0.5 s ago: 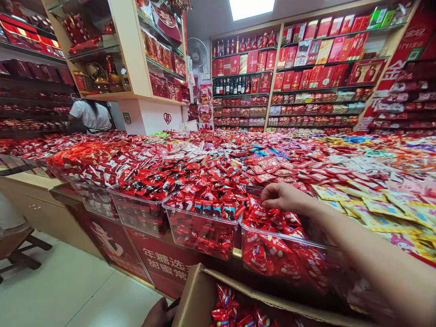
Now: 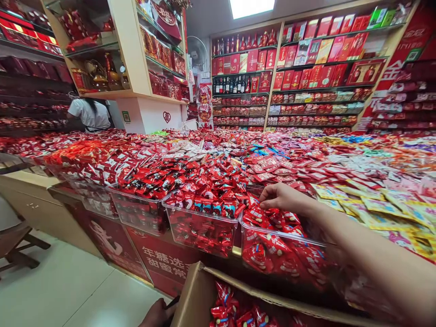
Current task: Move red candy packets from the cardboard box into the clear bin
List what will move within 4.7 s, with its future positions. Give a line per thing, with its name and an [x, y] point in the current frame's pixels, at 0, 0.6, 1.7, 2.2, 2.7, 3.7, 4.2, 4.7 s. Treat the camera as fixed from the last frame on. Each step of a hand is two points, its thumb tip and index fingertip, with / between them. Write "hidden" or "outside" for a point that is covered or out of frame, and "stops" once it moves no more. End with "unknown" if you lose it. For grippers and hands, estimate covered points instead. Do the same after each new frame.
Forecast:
right hand: [261, 207]/[261, 205] [261, 206]/[262, 203] [257, 206]/[255, 196] [264, 194]/[265, 198] outside/[273, 318] outside unknown

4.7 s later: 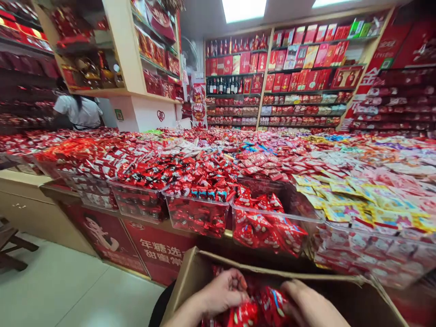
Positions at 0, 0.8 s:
red triangular candy packet: [243, 315] outside
left hand: [251, 303]/[247, 290] [268, 320]/[269, 300]

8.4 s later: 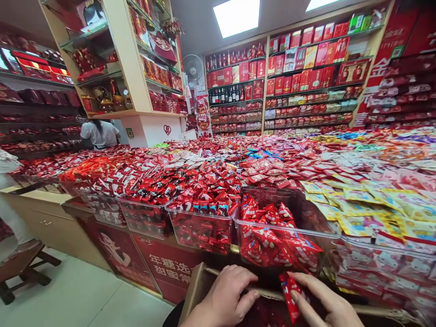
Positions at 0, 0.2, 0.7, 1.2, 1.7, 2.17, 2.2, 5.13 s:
red triangular candy packet: [291, 294] [291, 301] [288, 299] [289, 304] [285, 304] [265, 206] [263, 207] hidden
left hand: [260, 295]/[263, 287] [260, 306]/[261, 300] [260, 307]/[261, 301] [260, 308]/[261, 301] [259, 307]/[260, 301] [259, 307]/[257, 299] [259, 308]/[257, 300] [259, 313]/[257, 303]
right hand: [297, 294]/[288, 278] [291, 294]/[284, 281] [289, 297]/[285, 283] [290, 305]/[284, 275] [291, 310]/[279, 280] [260, 212]/[263, 202] [256, 209]/[260, 200] unknown

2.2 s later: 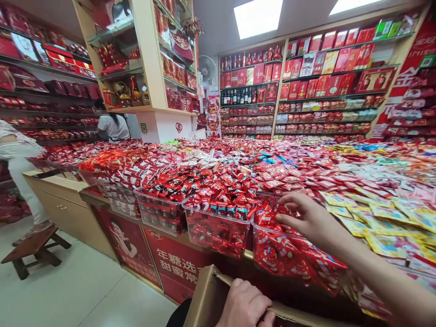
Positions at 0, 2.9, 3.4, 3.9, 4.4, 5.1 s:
red triangular candy packet: hidden hidden outside [297, 304] [292, 314] outside
left hand: [274, 314]/[270, 306] [272, 319]/[270, 309] outside/[280, 293] outside/[285, 279] outside/[281, 281] outside/[293, 296]

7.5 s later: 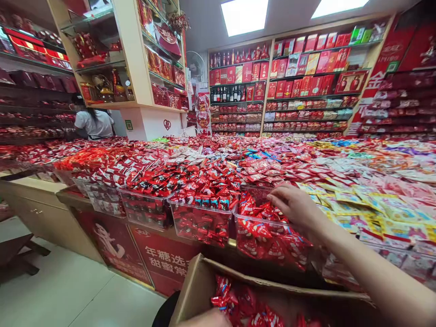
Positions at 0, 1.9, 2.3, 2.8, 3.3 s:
red triangular candy packet: hidden [280, 282] [266, 195] [260, 201] [260, 210]
right hand: [269, 199]/[269, 203] [285, 273]/[273, 246] [261, 200]/[262, 192] [254, 198]/[255, 194] [253, 205]/[254, 208]

